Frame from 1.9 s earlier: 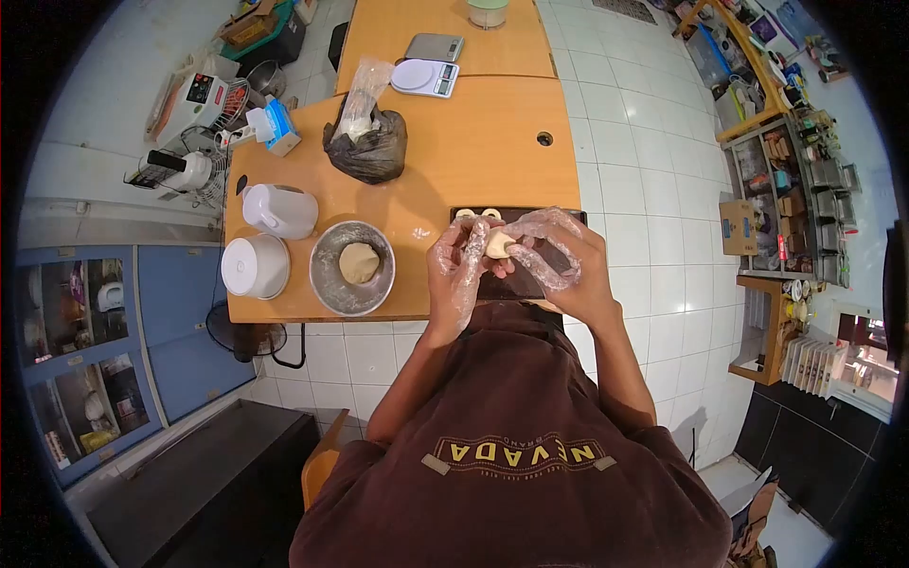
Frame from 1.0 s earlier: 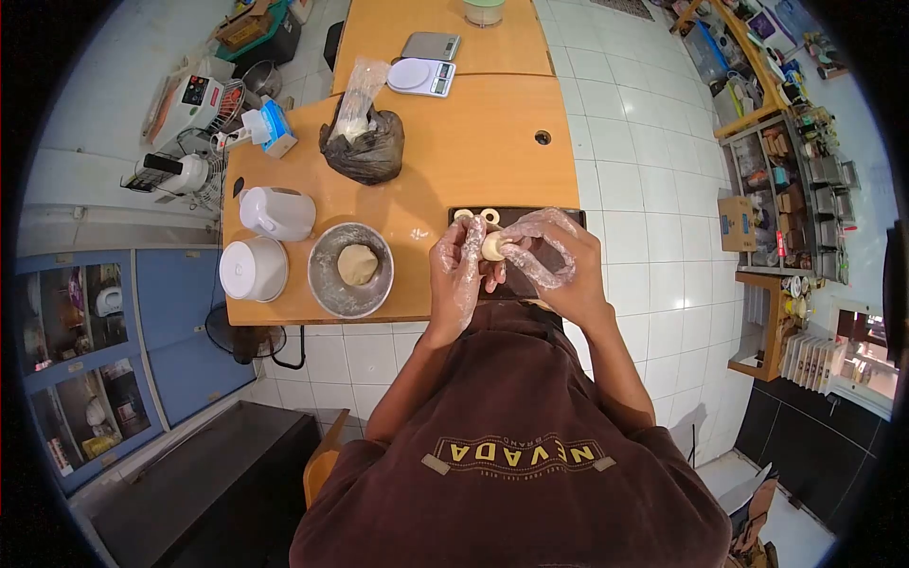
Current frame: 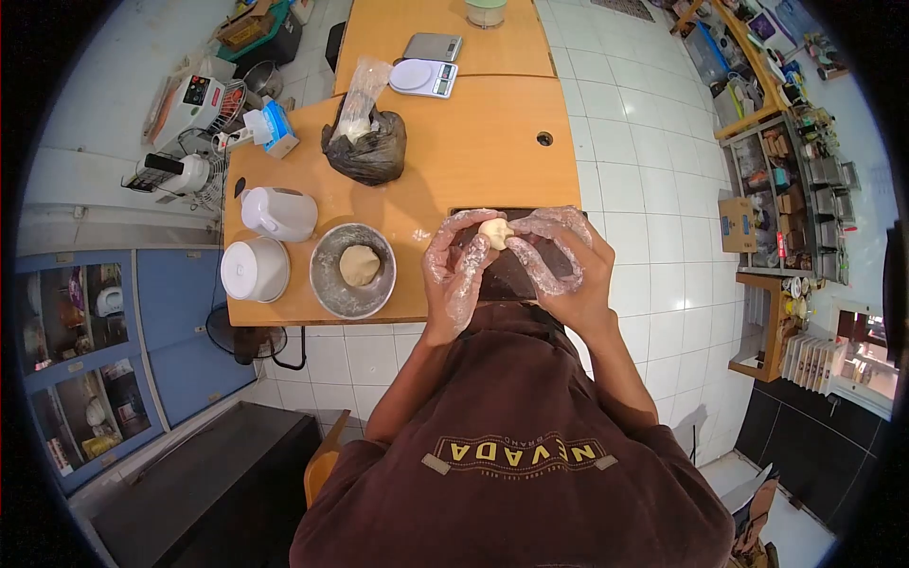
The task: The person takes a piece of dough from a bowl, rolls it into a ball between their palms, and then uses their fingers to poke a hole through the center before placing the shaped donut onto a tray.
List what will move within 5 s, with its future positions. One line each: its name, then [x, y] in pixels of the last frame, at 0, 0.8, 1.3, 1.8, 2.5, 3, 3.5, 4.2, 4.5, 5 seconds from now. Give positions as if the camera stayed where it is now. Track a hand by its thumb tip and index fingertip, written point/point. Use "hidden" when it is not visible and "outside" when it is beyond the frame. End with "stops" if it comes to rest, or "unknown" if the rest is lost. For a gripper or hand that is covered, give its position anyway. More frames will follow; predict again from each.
small pale dough ball: [496, 233] [508, 247] [513, 250] [512, 252] [511, 266] [514, 269] [512, 261] [512, 257] [507, 251] [509, 248]
left hand: [479, 236]/[487, 214] [491, 239]/[502, 226] [497, 238]/[507, 229] [492, 238]/[509, 238] [496, 242]/[516, 248] [503, 244]/[520, 253] [499, 238]/[515, 244] [501, 239]/[508, 236] [492, 237]/[502, 232] [490, 237]/[501, 231]
right hand: [519, 245]/[522, 225] [529, 255]/[531, 237] [534, 256]/[536, 239] [539, 261]/[538, 240] [536, 269]/[533, 244] [543, 286]/[537, 253] [535, 268]/[531, 239] [534, 261]/[531, 240] [531, 259]/[529, 240] [531, 254]/[529, 233]

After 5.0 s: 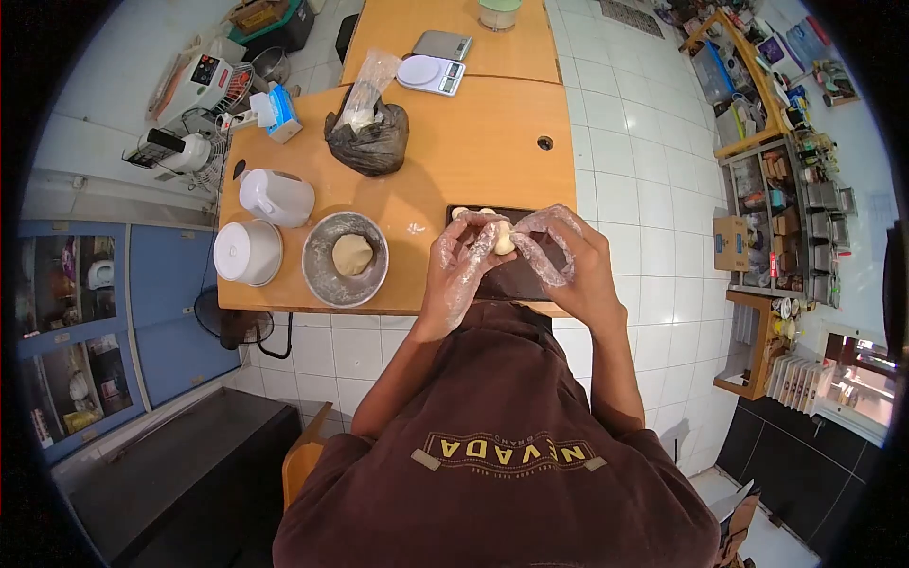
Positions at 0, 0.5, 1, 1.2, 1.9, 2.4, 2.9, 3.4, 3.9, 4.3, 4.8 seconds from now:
small pale dough ball: [504, 239] [501, 247] [503, 245] [503, 247] [504, 237] [504, 243] [504, 239] [502, 229] [496, 238] [474, 262] [464, 256]
left hand: [486, 227]/[497, 222] [486, 229]/[502, 231] [487, 225]/[504, 231] [490, 225]/[509, 235] [486, 225]/[497, 217] [487, 230]/[500, 226] [492, 230]/[499, 218] [496, 237]/[495, 213] [445, 216]/[490, 190] [445, 199]/[497, 176] [428, 196]/[479, 166]
right hand: [525, 246]/[525, 225] [529, 260]/[522, 231] [531, 252]/[527, 222] [531, 259]/[525, 231] [523, 247]/[523, 223] [527, 237]/[528, 223] [523, 242]/[521, 225] [519, 242]/[520, 216] [506, 253]/[504, 220] [493, 276]/[489, 245] [489, 278]/[482, 260]

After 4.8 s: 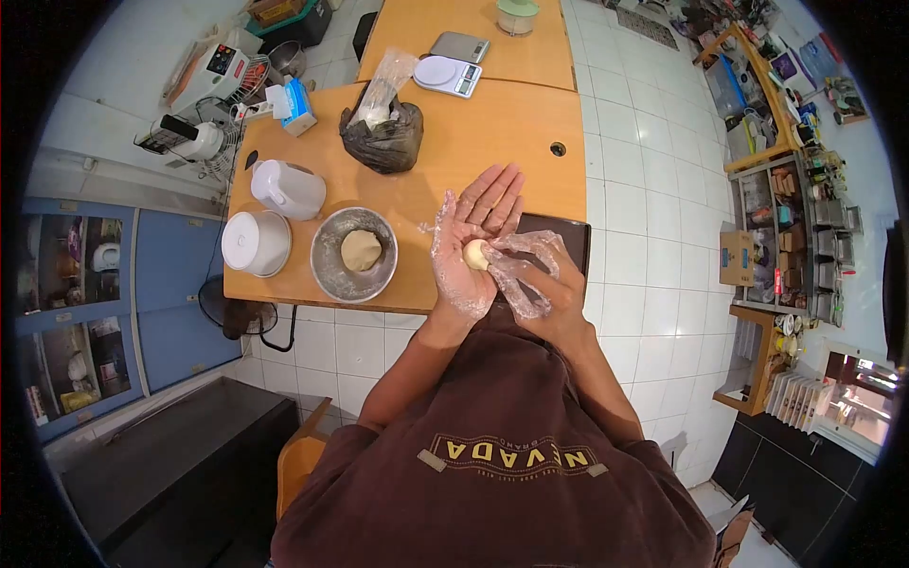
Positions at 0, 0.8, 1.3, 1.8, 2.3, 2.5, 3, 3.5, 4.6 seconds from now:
small pale dough ball: [477, 254] [509, 261] [538, 267] [561, 254] [581, 261] [585, 266] [624, 284] [631, 312] [625, 297]
left hand: [445, 193]/[496, 167] [456, 258]/[490, 173] [450, 328]/[496, 152] [474, 249]/[530, 126] [542, 211]/[571, 133] [545, 198]/[574, 157] [603, 268]/[584, 160] [605, 306]/[597, 192] unknown
right hand: [501, 278]/[495, 259] [492, 273]/[497, 164] [604, 252]/[565, 145] [609, 252]/[583, 157] [616, 270]/[595, 178] [632, 286]/[612, 176] [694, 305]/[660, 174] [734, 299]/[674, 181] [658, 298]/[641, 193]

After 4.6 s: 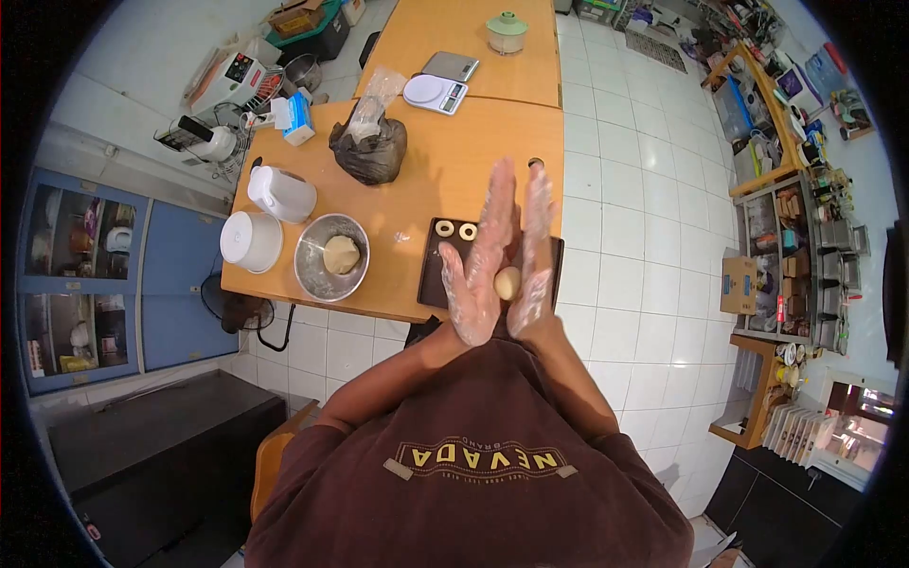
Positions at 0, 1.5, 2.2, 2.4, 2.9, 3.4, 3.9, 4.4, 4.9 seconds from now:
small pale dough ball: [507, 284] [462, 266] [462, 269] [459, 275] [463, 269] [458, 272] [473, 269] [454, 264] [456, 276]
right hand: [541, 285]/[533, 180] [464, 283]/[471, 247] [468, 288]/[472, 256] [462, 295]/[468, 263] [469, 292]/[489, 239] [461, 292]/[497, 238] [471, 284]/[487, 246] [463, 286]/[467, 252] [449, 260]/[452, 182]

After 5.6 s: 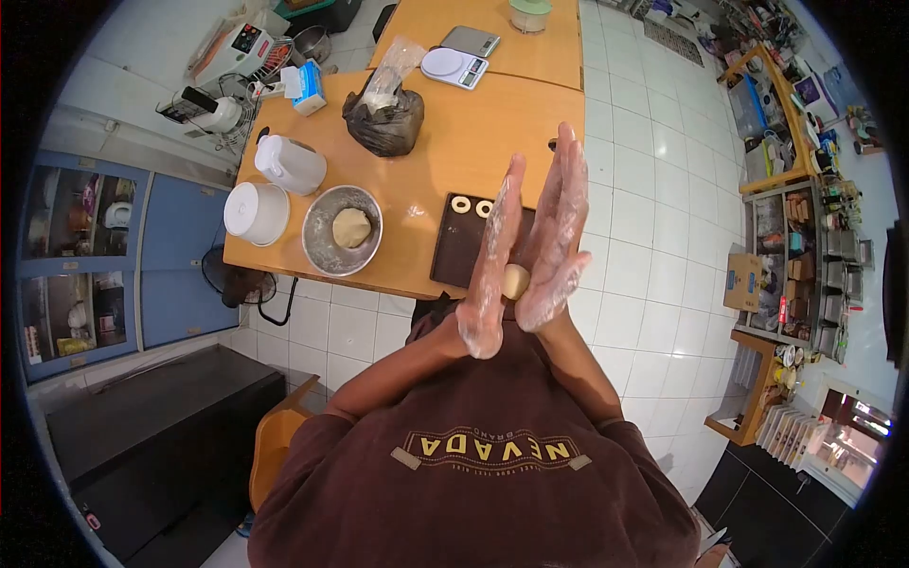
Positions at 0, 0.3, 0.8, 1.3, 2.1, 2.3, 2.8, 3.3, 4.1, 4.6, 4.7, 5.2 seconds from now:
small pale dough ball: [514, 281] [499, 277] [519, 287] [528, 290] [526, 283] [504, 279] [529, 273] [500, 248] [496, 259] [490, 262] [491, 259] [496, 257]
left hand: [462, 304]/[498, 162] [453, 285]/[479, 137] [466, 327]/[510, 166] [459, 324]/[511, 163] [447, 296]/[512, 166] [436, 238]/[492, 148] [481, 263]/[525, 173] [450, 179]/[521, 157] [468, 184]/[542, 176] [432, 192]/[516, 150] [429, 185]/[512, 148] [439, 181]/[526, 162]

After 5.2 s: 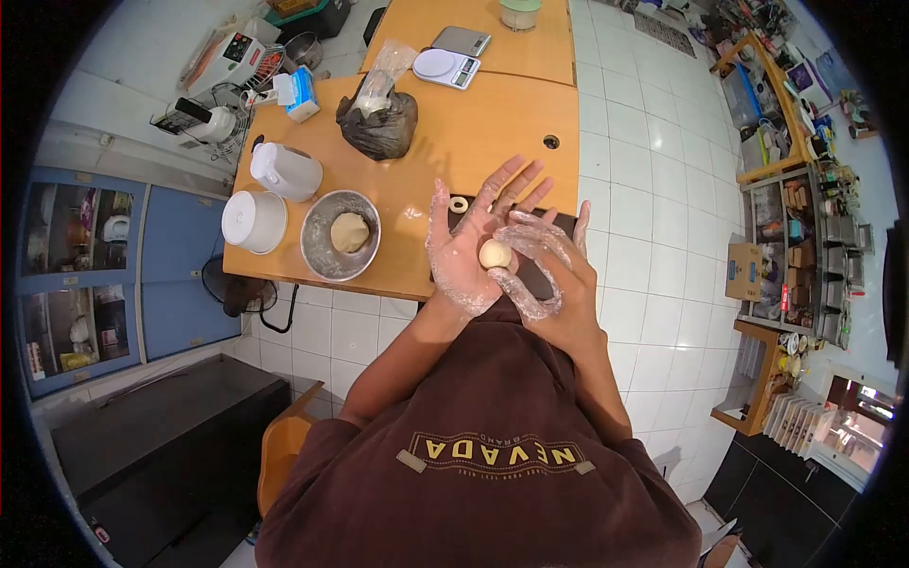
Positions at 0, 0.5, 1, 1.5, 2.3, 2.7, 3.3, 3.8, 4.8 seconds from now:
left hand: [433, 182]/[520, 158] [454, 179]/[539, 170] [417, 177]/[514, 142] [421, 186]/[515, 150] [438, 190]/[529, 166] [435, 190]/[524, 167] [446, 191]/[529, 177] [484, 202]/[537, 219] [432, 193]/[509, 165]
right hand: [503, 271]/[505, 246] [508, 279]/[504, 241] [502, 282]/[522, 242] [505, 272]/[525, 241] [506, 276]/[507, 258] [505, 274]/[506, 253] [502, 277]/[502, 255] [517, 282]/[500, 274] [502, 271]/[500, 254]

